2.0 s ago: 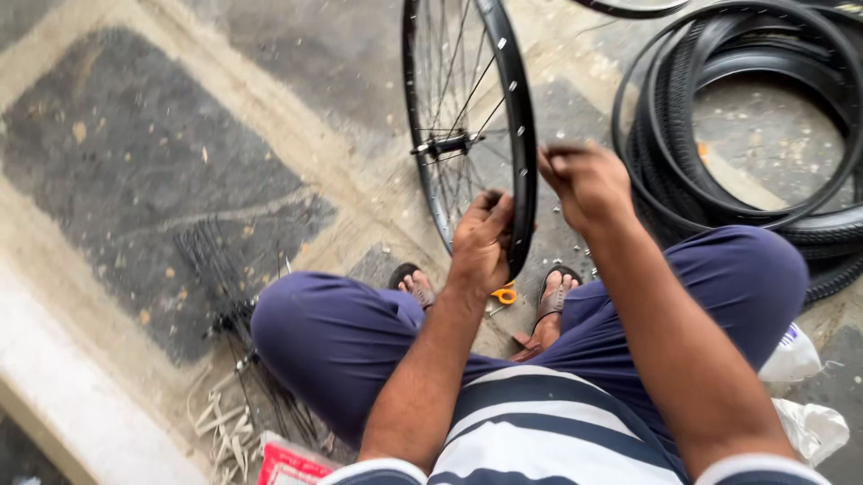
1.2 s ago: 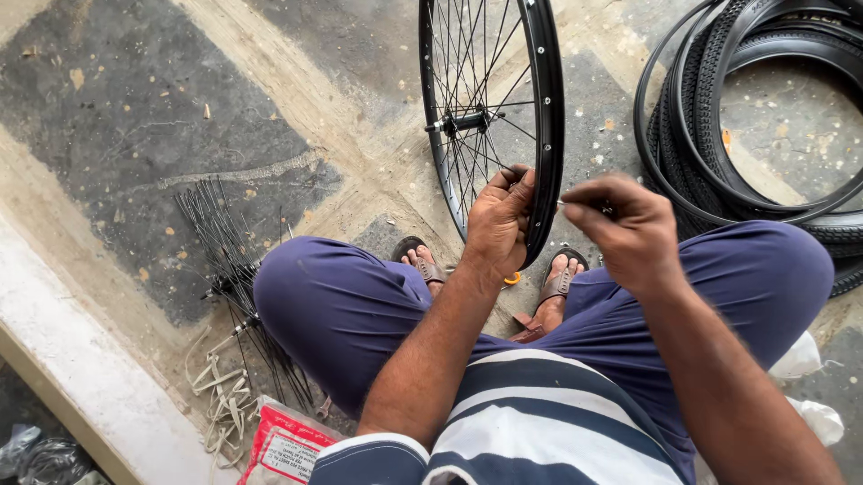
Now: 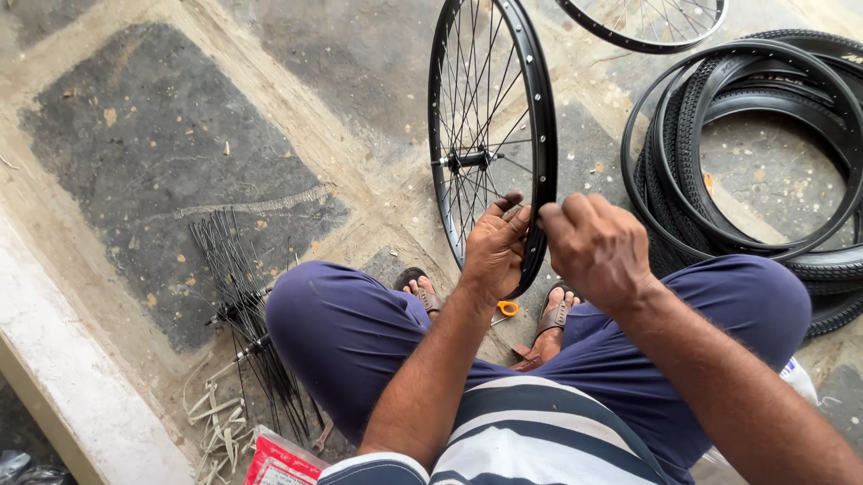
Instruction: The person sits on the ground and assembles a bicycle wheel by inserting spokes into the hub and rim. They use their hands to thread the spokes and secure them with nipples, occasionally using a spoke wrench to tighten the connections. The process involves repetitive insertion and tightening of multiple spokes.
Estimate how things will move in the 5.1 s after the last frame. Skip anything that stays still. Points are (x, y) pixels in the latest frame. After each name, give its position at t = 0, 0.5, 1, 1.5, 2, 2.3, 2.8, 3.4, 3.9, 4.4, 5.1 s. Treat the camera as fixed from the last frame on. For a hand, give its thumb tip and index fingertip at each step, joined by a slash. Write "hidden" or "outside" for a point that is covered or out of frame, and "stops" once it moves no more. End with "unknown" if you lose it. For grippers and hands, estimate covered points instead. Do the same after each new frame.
left hand: (521, 211)/(519, 197) (520, 208)/(518, 198) (519, 209)/(515, 195) (516, 207)/(512, 193) (512, 207)/(507, 193) (519, 207)/(511, 191) (527, 206)/(519, 191) (496, 200)/(490, 197) (522, 211)/(524, 204) (526, 206)/(526, 195) (528, 208)/(528, 194)
right hand: (551, 223)/(549, 217) (545, 230)/(549, 220) (559, 256)/(564, 247) (578, 274)/(567, 263) (577, 262)/(572, 259) (580, 242)/(585, 253) (552, 116)/(578, 139) (542, 102)/(571, 118) (574, 169)/(580, 178) (561, 232)/(559, 225) (552, 217)/(552, 210)

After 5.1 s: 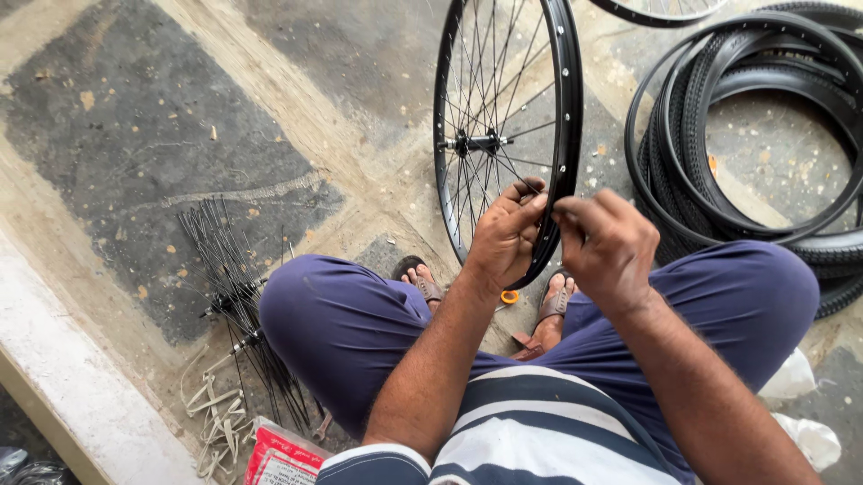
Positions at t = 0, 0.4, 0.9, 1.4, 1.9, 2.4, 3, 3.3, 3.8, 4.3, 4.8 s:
black spoked bicycle wheel: (502, 135) (504, 139) (505, 140) (518, 131) (539, 120) (541, 125) (521, 132) (513, 135) (520, 137) (516, 146) (528, 150)
left hand: (535, 199)/(535, 184) (534, 202)/(535, 185) (533, 195)/(533, 183) (535, 204)/(531, 185) (537, 198)/(536, 184) (537, 208)/(536, 190) (540, 211)/(537, 192) (541, 213)/(539, 194) (556, 202)/(544, 197) (545, 179)/(555, 161) (521, 162)/(538, 148)
right hand: (561, 211)/(562, 204) (559, 214)/(567, 213) (555, 223)/(563, 213) (567, 141)/(596, 126) (533, 90)/(557, 107) (531, 96)/(555, 114) (540, 101)/(559, 111) (574, 83)/(565, 124) (580, 85)/(570, 124) (565, 114)/(556, 140) (545, 111)/(536, 144)

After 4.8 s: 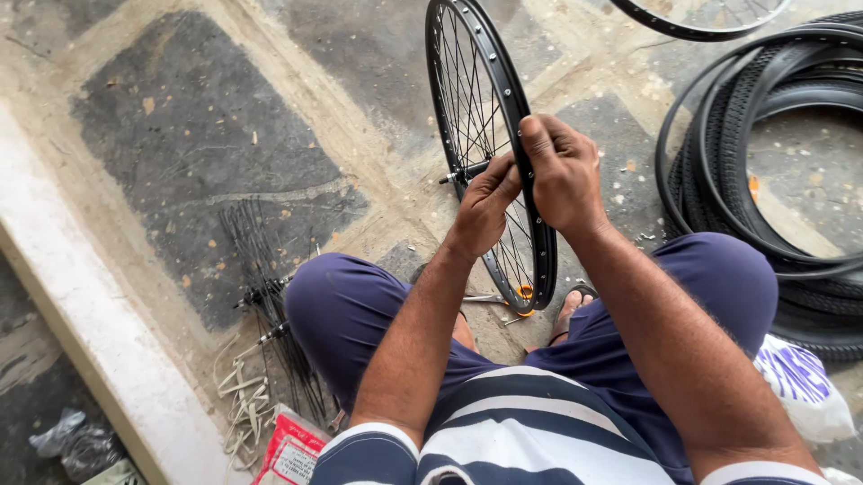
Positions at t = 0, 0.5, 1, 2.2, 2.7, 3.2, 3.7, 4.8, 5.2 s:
black spoked bicycle wheel: (491, 159) (462, 116) outside hidden outside stops
bare black wheel rim: (779, 155) (779, 155) (779, 155) (779, 155) (779, 155) (779, 155) (830, 145) (616, 60) (538, 114)
left hand: (514, 170)/(533, 157) (497, 160)/(474, 131) (419, 143)/(402, 123) (286, 277)/(260, 287) (221, 381)/(230, 352) (233, 318)/(224, 309) (292, 227)/(283, 236) (618, 225)/(601, 208) (582, 164)/(568, 162)
right hand: (530, 120)/(526, 153) (474, 236)/(468, 243) (614, 46)/(611, 56) (626, 204)/(626, 198) (590, 202)/(582, 184) (573, 240)/(584, 216) (665, 236)/(684, 236) (605, 89)/(597, 115) (546, 211)/(547, 205)

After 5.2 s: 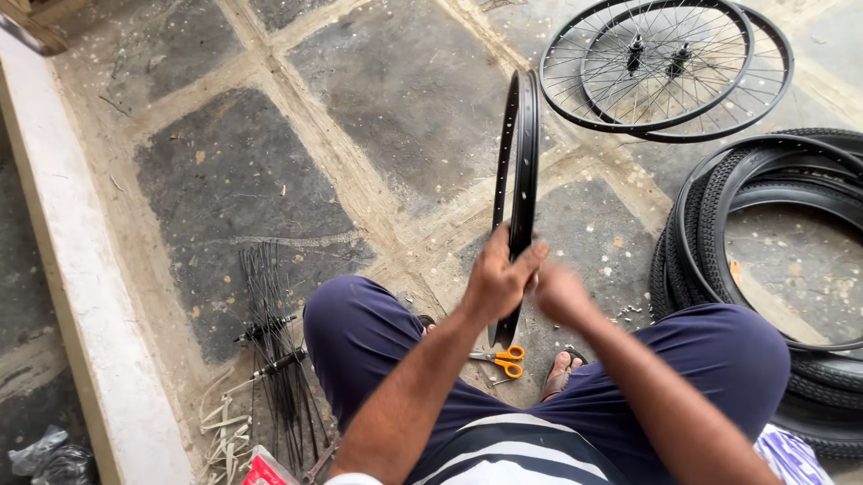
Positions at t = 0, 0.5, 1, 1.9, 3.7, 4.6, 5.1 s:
bare black wheel rim: (515, 205) (509, 204) (505, 212) (538, 188) (478, 227) stops
black hub with loose spokes: (283, 362) (283, 362) (283, 362) (283, 362) (271, 340) (251, 333) (237, 329)
left hand: (543, 246)/(535, 244) (538, 221)/(528, 212) (544, 219)/(533, 213) (583, 250)/(566, 249) (320, 326)/(248, 329) unknown
right hand: (527, 286)/(529, 282) (509, 343)/(510, 322) (502, 361)/(503, 338) (635, 241)/(644, 230) (594, 299)/(609, 283) (557, 300)/(570, 282) (563, 304)/(572, 280)

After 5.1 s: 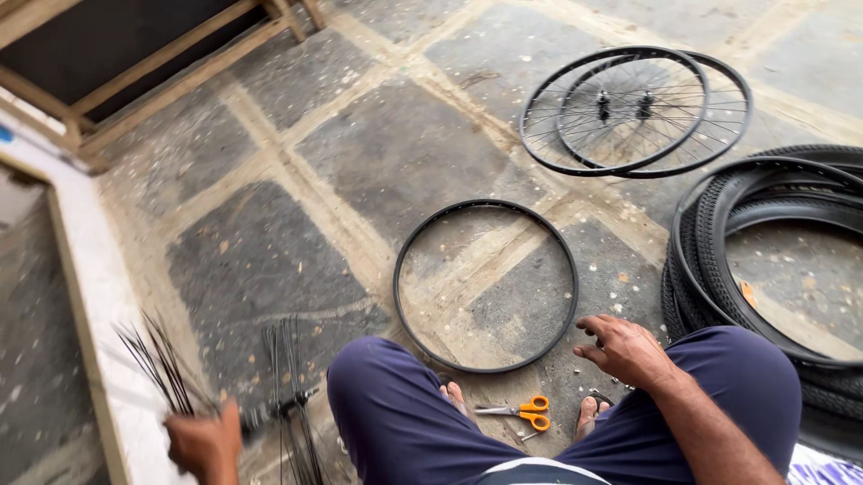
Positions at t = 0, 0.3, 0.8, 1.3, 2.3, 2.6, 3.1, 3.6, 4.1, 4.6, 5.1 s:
black hub with loose spokes: (263, 415) (228, 282) (447, 288) (506, 304) (493, 308) (497, 292) (482, 298) (496, 295) (502, 300) (509, 275) (514, 299)
left hand: (232, 392)/(191, 409) (233, 249)/(198, 249) (440, 152)/(438, 157) (510, 173)/(521, 174) (519, 194)/(505, 204) (511, 174)/(497, 185) (502, 171)/(492, 186) (513, 191)/(508, 199) (503, 206)/(519, 214) (481, 170)/(495, 179) (508, 167)/(507, 173)
right hand: (575, 352)/(580, 326) (570, 354)/(574, 327) (525, 338)/(535, 264) (492, 335)/(514, 238) (552, 273)/(555, 266) (536, 303)/(539, 300) (542, 298)/(565, 273) (516, 258)/(517, 251) (539, 262)/(540, 262) (528, 344)/(521, 341) (535, 289)/(548, 284)

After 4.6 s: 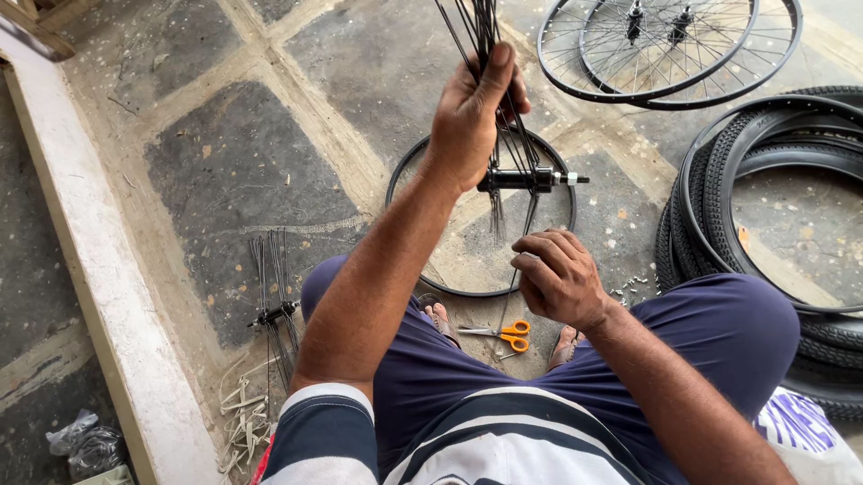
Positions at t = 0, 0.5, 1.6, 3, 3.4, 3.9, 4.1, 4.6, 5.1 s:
black hub with loose spokes: (520, 179) (521, 205) (543, 232) (531, 214) (520, 207) (520, 189) (535, 185) (463, 199) (454, 277)
left hand: (501, 61)/(513, 78) (531, 60)/(528, 71) (544, 135)/(539, 115) (556, 138)/(559, 134) (529, 101)/(538, 119) (564, 55)/(562, 87) (591, 17)/(587, 56) (440, 80)/(436, 93) (403, 216)/(413, 226)
right hand: (525, 262)/(519, 258) (539, 207)/(554, 202) (553, 182)/(558, 185) (562, 166)/(563, 156) (580, 170)/(579, 173) (534, 240)/(575, 180) (509, 242)/(545, 149) (489, 272)/(499, 275) (505, 311)/(513, 306)

